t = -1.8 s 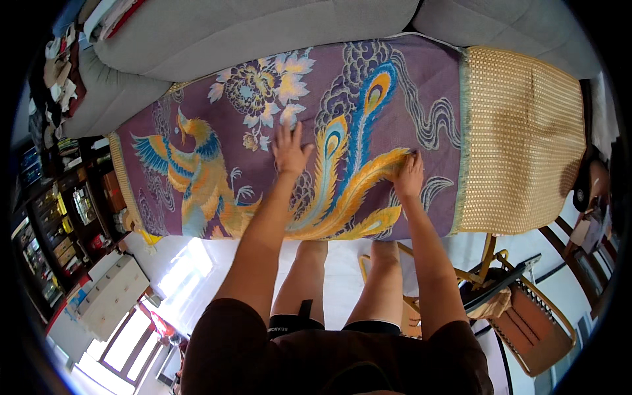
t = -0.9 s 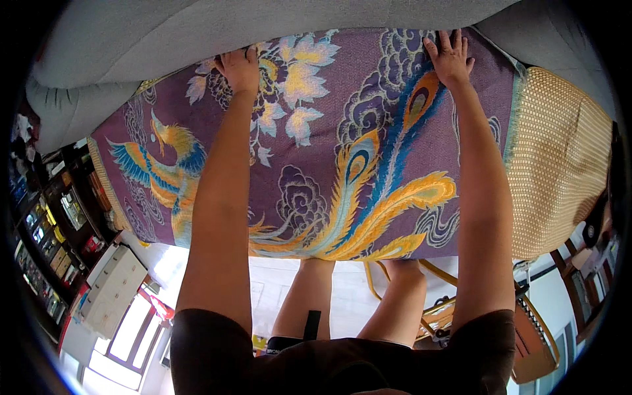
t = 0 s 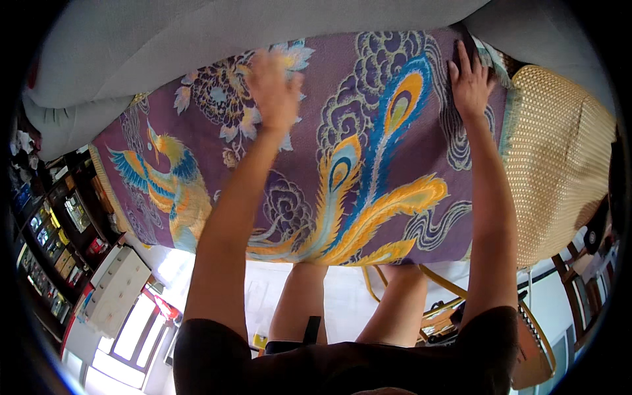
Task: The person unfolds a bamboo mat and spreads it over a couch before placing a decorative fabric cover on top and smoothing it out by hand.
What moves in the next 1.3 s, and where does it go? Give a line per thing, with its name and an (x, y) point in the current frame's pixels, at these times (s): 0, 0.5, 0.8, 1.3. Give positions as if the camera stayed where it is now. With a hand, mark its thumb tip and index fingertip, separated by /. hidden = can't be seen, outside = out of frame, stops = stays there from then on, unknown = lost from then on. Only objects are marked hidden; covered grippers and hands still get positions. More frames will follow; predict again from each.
purple phoenix-patterned fabric cover: (286, 158) (313, 149) (312, 153) (240, 184)
left hand: (299, 71)/(276, 49) (356, 23)/(324, 6) (342, 25)/(321, 6) (316, 241)/(313, 224)
right hand: (452, 59)/(461, 40) (469, 30)/(491, 32) (468, 39)/(489, 31) (398, 245)/(403, 228)

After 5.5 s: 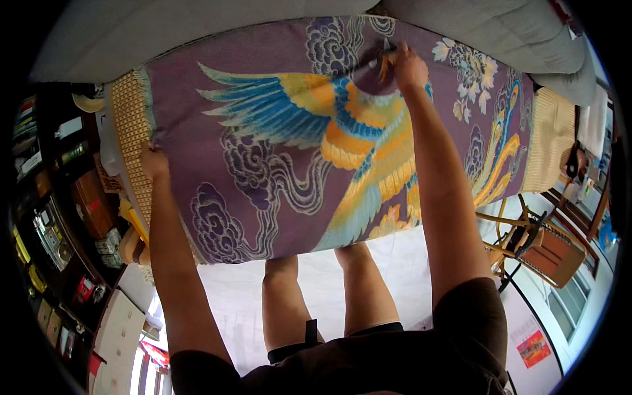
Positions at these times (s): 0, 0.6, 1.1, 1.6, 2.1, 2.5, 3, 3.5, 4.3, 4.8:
purple phoenix-patterned fabric cover: (355, 133) (344, 124) (353, 121) (347, 110) (341, 115) (325, 112) (337, 115) (373, 112) (341, 112) (325, 153)
left hand: (157, 144)/(151, 139) (221, 59)/(200, 42) (169, 54)/(155, 53) (160, 54)/(141, 63) (147, 51)/(134, 52) (219, 75)/(207, 54) (173, 45)/(158, 42) (202, 74)/(184, 61) (191, 66)/(169, 55) (217, 129)/(202, 106)
right hand: (403, 53)/(402, 45) (357, 44)/(358, 25) (384, 28)/(381, 15) (359, 31)/(369, 15) (352, 17)/(360, 5) (305, 42)/(309, 21) (299, 11)/outside (405, 34)/(415, 23) (405, 14)/(422, 11) (336, 123)/(342, 97)

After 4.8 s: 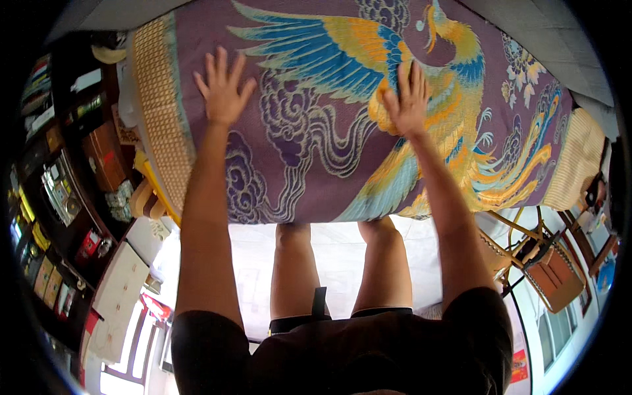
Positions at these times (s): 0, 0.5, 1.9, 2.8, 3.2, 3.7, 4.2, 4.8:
purple phoenix-patterned fabric cover: (380, 114) (353, 126) (367, 165) (353, 141) (362, 135) (355, 122) (354, 124) (365, 130)
left hand: (254, 76)/(241, 51) (94, 228)/(83, 242) (230, 189)/(217, 181) (194, 47)/(188, 60) (196, 41)/(191, 47) (187, 10)/(185, 16) (187, 2)/(181, 7) (198, 8)/(195, 8)
right hand: (387, 87)/(397, 61) (202, 292)/(180, 273) (270, 246)/(275, 236) (224, 211)/(231, 212) (229, 209)/(232, 209) (227, 208)/(228, 209) (225, 214)/(228, 214) (223, 207)/(231, 197)

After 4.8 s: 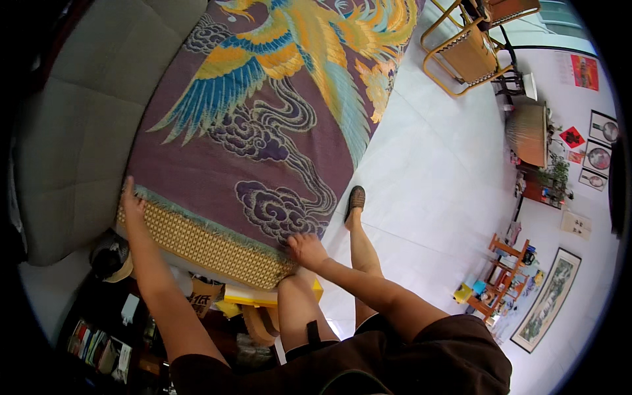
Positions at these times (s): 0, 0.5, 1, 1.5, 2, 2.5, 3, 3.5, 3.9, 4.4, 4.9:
purple phoenix-patterned fabric cover: (281, 89) (264, 89) (280, 96) (281, 98) (277, 100) (275, 93) (265, 93) (278, 52) stops
left hand: (129, 174)/(128, 180) (118, 188)/(115, 197) (166, 144)/(139, 133) (156, 146)/(126, 140) (135, 149)/(118, 156) (187, 162)/(168, 149) (196, 197)/(169, 175) (278, 284)/(268, 281) (311, 285)/(299, 279) (389, 279)/(360, 269) (408, 153)/(390, 135)
right hand: (295, 248)/(291, 237) (275, 252)/(253, 249) (275, 261)/(255, 255) unknown

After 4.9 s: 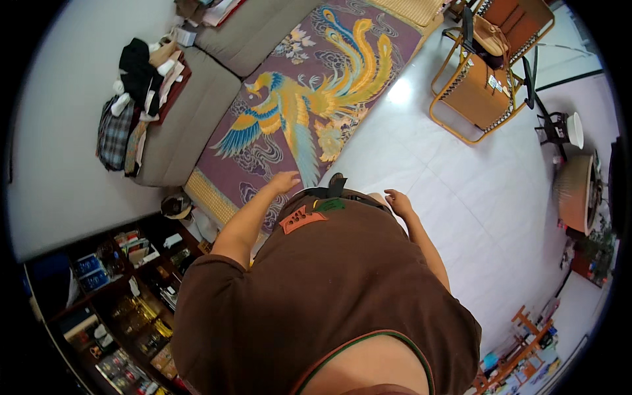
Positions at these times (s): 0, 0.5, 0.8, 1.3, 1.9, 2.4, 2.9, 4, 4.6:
purple phoenix-patterned fabric cover: (301, 109) (301, 109) (301, 109) (301, 109) (301, 109) (337, 59) (347, 54) (336, 62) (323, 76)
left hand: (299, 179)/(297, 168) (331, 134)/(328, 128) (352, 124)/(345, 120) (363, 93)/(358, 91) (393, 83)/(387, 83) (413, 83)/(408, 86) (392, 66)/(382, 60) (396, 75)/(386, 71) (373, 87)/(366, 83)
right hand: (385, 194)/(385, 189) (425, 177)/(424, 175) (448, 144)/(448, 143) (439, 73)/(438, 72) (426, 48)/(426, 46) (417, 42)/(422, 39) (423, 42)/(424, 41) (398, 46)/(389, 45) (378, 46)/(369, 44)

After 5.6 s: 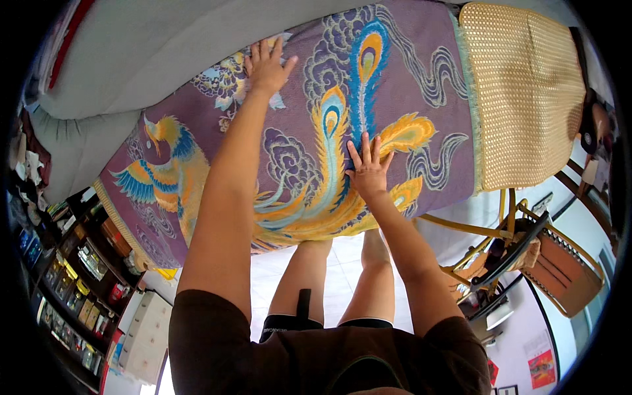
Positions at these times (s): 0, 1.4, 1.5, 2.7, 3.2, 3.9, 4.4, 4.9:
purple phoenix-patterned fabric cover: (281, 143) (307, 139) (306, 139) (285, 149) (284, 150) (276, 177) (255, 185) (255, 185)
left hand: (295, 55)/(279, 34) (332, 34)/(308, 13) (334, 32)/(307, 12) (237, 38)/(212, 39) (261, 39)/(238, 30) (348, 202)/(343, 180) (340, 252)/(333, 238) (311, 307)/(304, 295)

